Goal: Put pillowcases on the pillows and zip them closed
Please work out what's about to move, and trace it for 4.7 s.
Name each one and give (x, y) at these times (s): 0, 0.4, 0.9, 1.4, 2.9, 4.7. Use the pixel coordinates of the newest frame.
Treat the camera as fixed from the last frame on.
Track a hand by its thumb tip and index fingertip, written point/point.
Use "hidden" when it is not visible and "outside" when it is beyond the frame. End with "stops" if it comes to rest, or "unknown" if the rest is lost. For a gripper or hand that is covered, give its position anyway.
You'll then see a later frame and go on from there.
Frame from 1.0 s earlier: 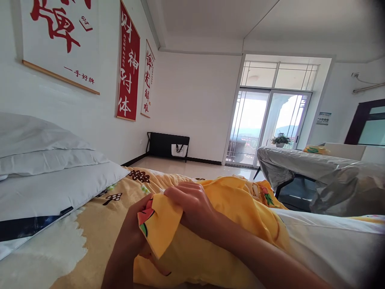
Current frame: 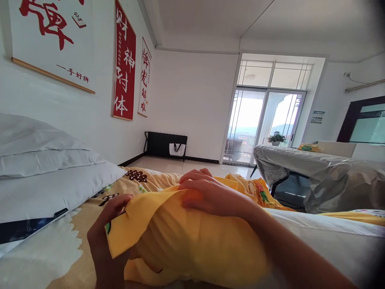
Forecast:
yellow pillowcase with rabbit and carrot print: (192, 237) (189, 222) (190, 229) (194, 238) (185, 227) (155, 215)
white pillow with navy label: (322, 241) (322, 241) (322, 241) (322, 241) (322, 241) (345, 279)
left hand: (137, 209)/(133, 201) (136, 195)/(135, 191) (127, 206)/(124, 189) (120, 207)/(109, 191) unknown
right hand: (182, 203)/(181, 197) (196, 173)/(198, 181) (216, 201)/(219, 204) (235, 206)/(244, 216) (260, 204)/(260, 212) (256, 236)/(244, 215)

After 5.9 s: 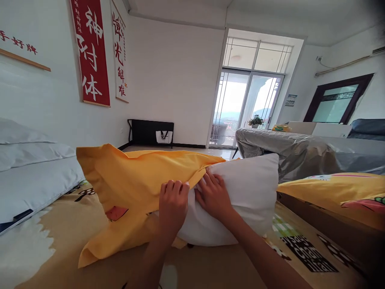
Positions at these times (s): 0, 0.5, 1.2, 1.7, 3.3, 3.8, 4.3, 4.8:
yellow pillowcase with rabbit and carrot print: (132, 191) (137, 183) (143, 186) (148, 191) hidden (187, 158) (179, 176) (179, 176)
white pillow with navy label: (223, 201) (212, 190) (206, 190) (218, 182) hidden (164, 221) (186, 243) (184, 262)
left hand: (182, 187)/(186, 187) (156, 186)/(161, 181) (168, 194)/(174, 190) (191, 217)/(188, 221) unknown
right hand: (197, 188)/(195, 179) (212, 200)/(209, 188) (244, 196)/(241, 199) (244, 189)/(241, 192) unknown

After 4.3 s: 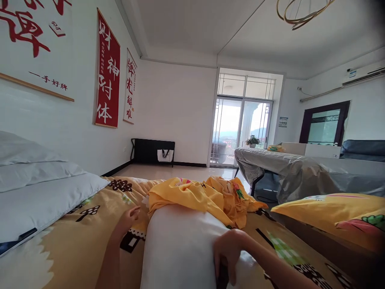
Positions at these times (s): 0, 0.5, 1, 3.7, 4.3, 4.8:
yellow pillowcase with rabbit and carrot print: (180, 195) (180, 195) (181, 200) hidden (201, 205) (195, 192)
white pillow with navy label: (183, 245) (181, 255) stops
right hand: (225, 274)/(219, 275) (201, 213)/(194, 208) (190, 236)/(176, 215) unknown

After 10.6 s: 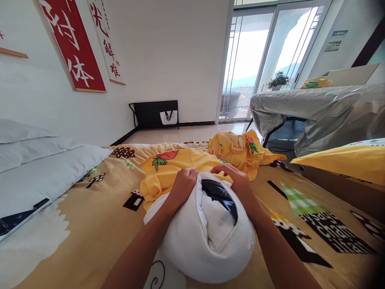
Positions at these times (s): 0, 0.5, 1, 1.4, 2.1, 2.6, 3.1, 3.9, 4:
yellow pillowcase with rabbit and carrot print: (177, 164) (177, 164) (177, 164) (177, 164) (179, 159) (176, 159) (171, 163) (162, 169) (161, 168)
white pillow with navy label: (205, 229) (205, 220) (209, 223) (204, 216) (204, 211) (205, 210) (194, 205) (197, 215) (197, 215)
left hand: (196, 171)/(196, 181) (206, 172)/(208, 179) (202, 178)/(208, 183) (183, 176)/(189, 174) (170, 176)/(175, 172) (176, 183)/(179, 184) unknown
right hand: (219, 178)/(215, 178) (203, 191)/(213, 185) (203, 197)/(201, 197) (208, 190)/(205, 196) (209, 186)/(202, 187) (209, 186)/(202, 186) (190, 179)/(177, 175) (192, 193)/(178, 190) (192, 193)/(179, 190)

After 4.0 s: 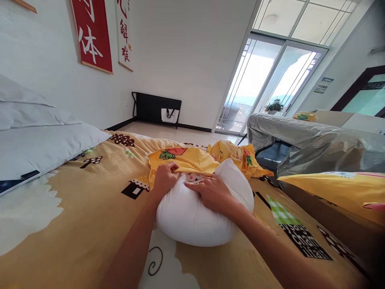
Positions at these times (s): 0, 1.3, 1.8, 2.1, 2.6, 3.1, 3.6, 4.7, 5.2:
yellow pillowcase with rabbit and carrot print: (182, 160) (185, 159) (187, 158) (188, 158) (187, 162) (195, 162) (200, 157) (193, 158) (191, 161)
white pillow with navy label: (202, 209) (213, 196) (218, 197) (218, 199) (217, 205) (217, 207) (222, 198) (222, 194) (220, 199)
left hand: (179, 172)/(180, 172) (186, 185)/(186, 180) (191, 178)/(192, 179) (198, 182)/(194, 177) (190, 181)/(193, 180) (203, 185)/(206, 185) (182, 188)/(186, 176) (198, 182)/(193, 179) (187, 182)/(191, 185)
right hand: (200, 188)/(186, 185) (219, 172)/(209, 164) (222, 173)/(213, 167) (220, 175)/(212, 170) (207, 195)/(205, 182) (205, 186)/(209, 186) (221, 178)/(221, 167) (213, 173)/(215, 162) (208, 175)/(208, 176)

